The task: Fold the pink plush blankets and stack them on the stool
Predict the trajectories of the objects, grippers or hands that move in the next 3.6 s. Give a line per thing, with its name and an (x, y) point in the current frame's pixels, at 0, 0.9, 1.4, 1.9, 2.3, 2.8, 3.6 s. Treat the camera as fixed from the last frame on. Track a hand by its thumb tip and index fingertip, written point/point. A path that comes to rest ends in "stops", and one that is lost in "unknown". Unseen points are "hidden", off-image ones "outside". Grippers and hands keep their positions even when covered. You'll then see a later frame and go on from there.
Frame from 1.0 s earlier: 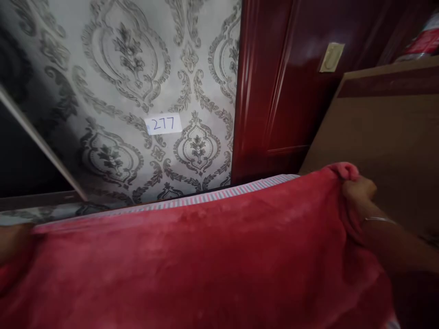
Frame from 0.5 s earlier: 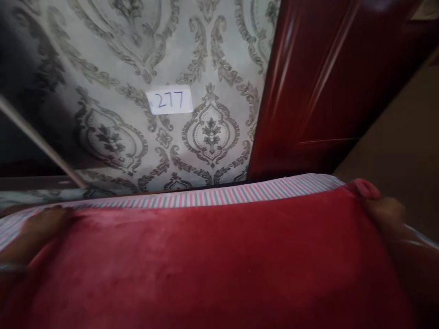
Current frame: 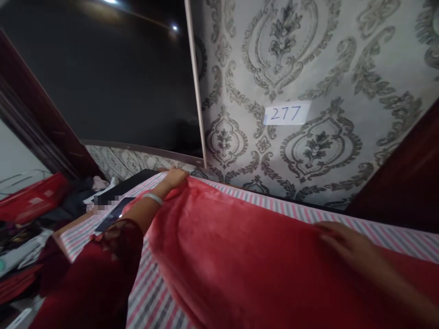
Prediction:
pink plush blanket: (288, 270) (228, 257) (198, 248) (197, 247) (193, 244) (203, 231) (216, 236)
left hand: (185, 180)/(186, 180) (163, 202)/(164, 192) (114, 195)/(127, 191) (117, 215)/(124, 213) (110, 209)/(114, 205) (122, 214)/(122, 221) (114, 224)/(109, 225)

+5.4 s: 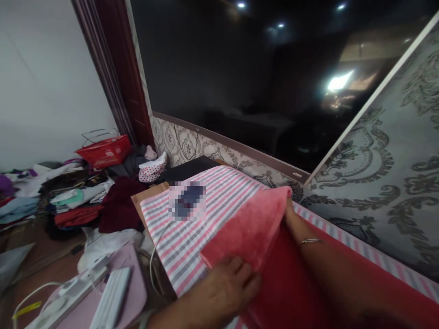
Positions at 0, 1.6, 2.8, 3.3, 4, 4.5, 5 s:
pink plush blanket: (336, 274) outside outside outside outside outside outside
dark smartphone: (189, 200) (180, 188) stops
left hand: (247, 289)/(260, 281) (176, 200)/(171, 184) unknown
right hand: (272, 185)/(271, 187) (318, 254)/(311, 245) (318, 251)/(308, 244) (312, 269)/(302, 259) outside/(271, 328) outside/(274, 328) outside/(268, 325)

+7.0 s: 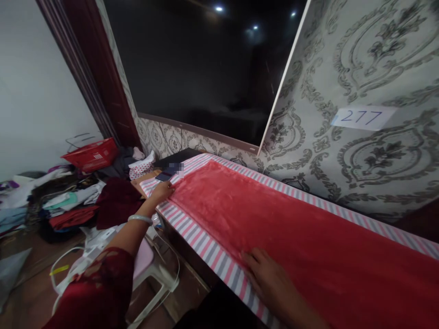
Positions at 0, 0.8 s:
pink plush blanket: (316, 260) (314, 245)
left hand: (174, 190)/(172, 190) (213, 176)/(211, 174)
right hand: (251, 267)/(240, 259) (228, 258)/(221, 230)

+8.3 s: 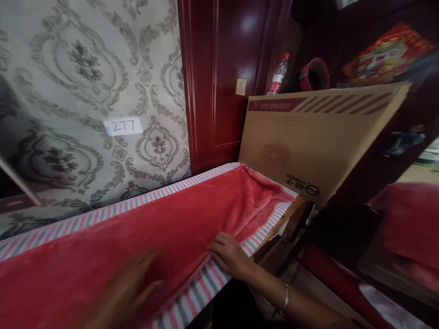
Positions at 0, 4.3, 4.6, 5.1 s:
pink plush blanket: (141, 242) (188, 217) (192, 210) (200, 215)
right hand: (211, 252)/(204, 250) (259, 187)/(259, 183) (254, 173)/(255, 172) (246, 167)/(248, 166)

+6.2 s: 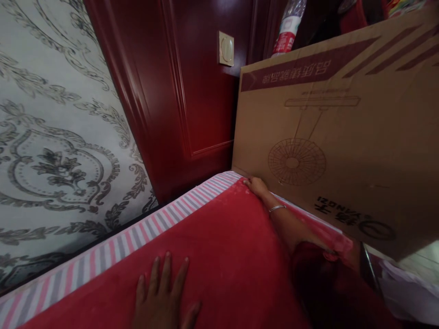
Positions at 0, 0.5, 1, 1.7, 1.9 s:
pink plush blanket: (171, 288) (178, 283) (172, 283) (153, 311) (152, 323)
left hand: (189, 296)/(183, 263) (190, 295)/(184, 261) (192, 291)/(184, 258) outside/(235, 295) outside
right hand: (244, 181)/(246, 182) (257, 188)/(260, 191) (271, 195)/(276, 200) (295, 210)/(302, 213) (300, 211)/(303, 212)

